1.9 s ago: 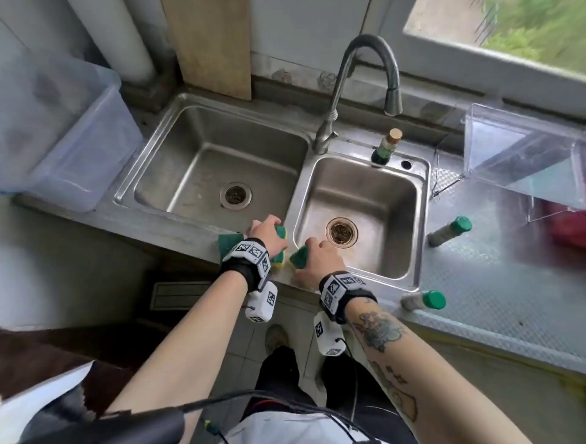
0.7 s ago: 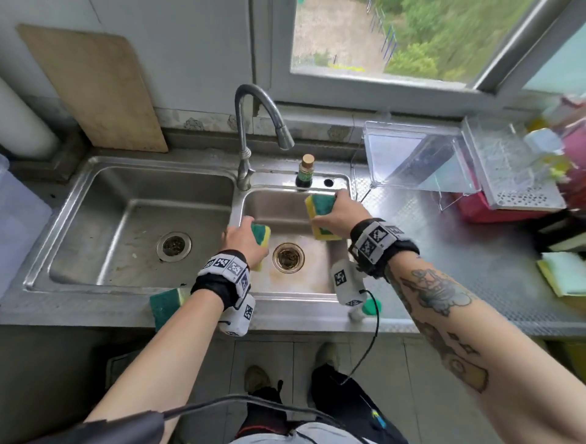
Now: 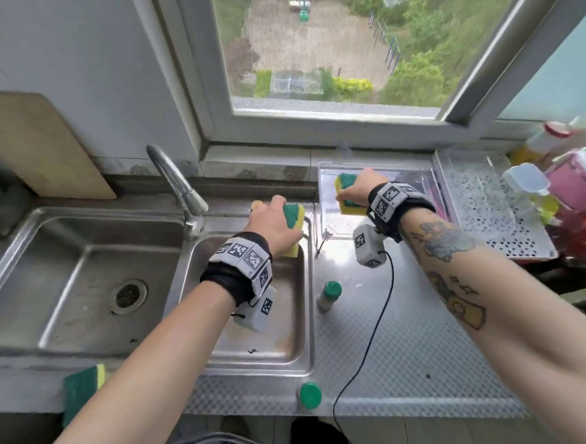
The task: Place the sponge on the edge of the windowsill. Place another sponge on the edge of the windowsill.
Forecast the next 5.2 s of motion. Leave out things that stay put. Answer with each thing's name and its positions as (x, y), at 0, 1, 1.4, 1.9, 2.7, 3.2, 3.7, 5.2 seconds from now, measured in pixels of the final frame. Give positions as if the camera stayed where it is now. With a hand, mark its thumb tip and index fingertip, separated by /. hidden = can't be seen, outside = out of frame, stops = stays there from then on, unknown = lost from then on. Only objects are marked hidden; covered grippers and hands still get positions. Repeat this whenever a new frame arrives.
green and yellow sponge: (349, 194) (337, 185) (334, 190) stops
green and yellow sponge: (292, 224) (331, 163) (337, 165) (336, 168) (335, 178) stops
green and yellow sponge: (83, 391) (83, 391) (83, 391) (83, 391) (83, 391) (83, 391) (93, 378) (337, 160)
left hand: (299, 228)/(285, 204) (340, 171)/(320, 154) (348, 168)/(321, 167) (328, 186)/(325, 179) (283, 254)/(271, 242) (148, 359)/(136, 338) (100, 407)/(81, 380) (358, 175)/(327, 157)
right hand: (334, 196)/(361, 181) (347, 171)/(354, 173) (349, 188)/(349, 177) (338, 192)/(342, 175) (326, 241)/(339, 217) (168, 386)/(189, 341) (190, 393)/(205, 349) (381, 251)/(388, 213)

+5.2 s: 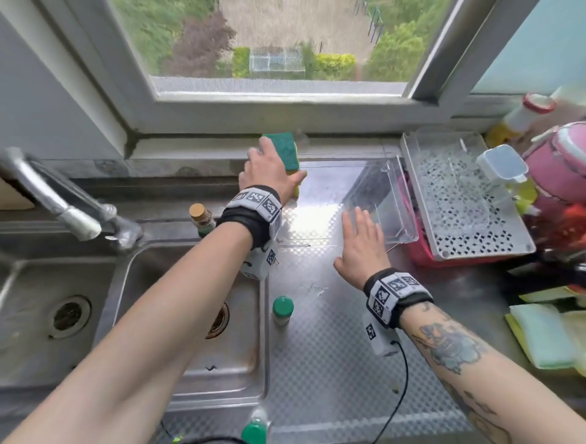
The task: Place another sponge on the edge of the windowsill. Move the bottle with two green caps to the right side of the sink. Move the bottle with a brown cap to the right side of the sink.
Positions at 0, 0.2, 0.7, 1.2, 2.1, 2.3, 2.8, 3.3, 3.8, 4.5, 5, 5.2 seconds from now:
green-capped spice bottle: (282, 311) (282, 311) (282, 311) (282, 311) (282, 311) (282, 311) (283, 310) (355, 282) (385, 261) stops
green-capped spice bottle: (255, 428) (255, 428) (255, 428) (255, 428) (255, 428) (254, 435) (333, 349) (392, 284) (405, 266) stops
left hand: (306, 171)/(269, 150) (307, 170)/(276, 149) (282, 200)/(246, 160) (228, 300)/(210, 275) (243, 340)/(239, 306) (247, 344)/(242, 309) (284, 333)/(281, 290) (360, 295)/(352, 277) (383, 271)/(383, 254) (341, 278)/(339, 261) (211, 236)/(197, 225) (212, 227)/(185, 202)
right hand: (340, 257)/(347, 212) (340, 256)/(347, 211) (334, 254)/(345, 210) (290, 309)/(294, 269) outside/(249, 400) outside/(246, 415) (327, 364)/(335, 344) (383, 287)/(401, 278) (398, 267)/(416, 262) (368, 289)/(375, 293) (309, 292)/(313, 290) (304, 292)/(309, 289)

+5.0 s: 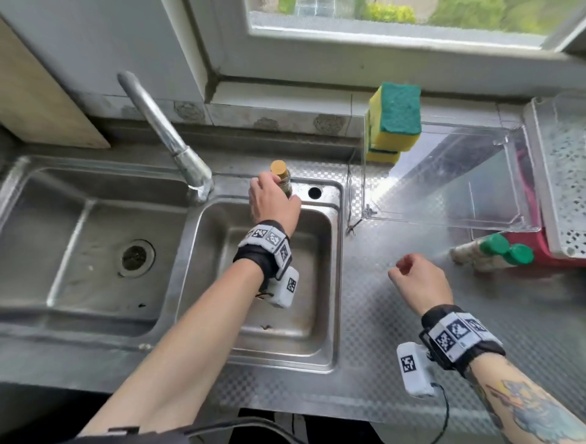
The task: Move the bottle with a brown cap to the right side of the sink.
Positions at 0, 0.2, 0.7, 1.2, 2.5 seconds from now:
brown-capped bottle: (281, 178) (281, 175) (319, 211) (453, 259) (454, 240)
left hand: (294, 197)/(280, 183) (292, 188)/(265, 157) (340, 225)/(323, 204) (471, 274)/(460, 255) (476, 263)/(469, 240)
right hand: (393, 270)/(396, 269) (388, 269)/(391, 267) (384, 260)/(387, 257) (470, 300)/(472, 298) (476, 262)/(499, 257)

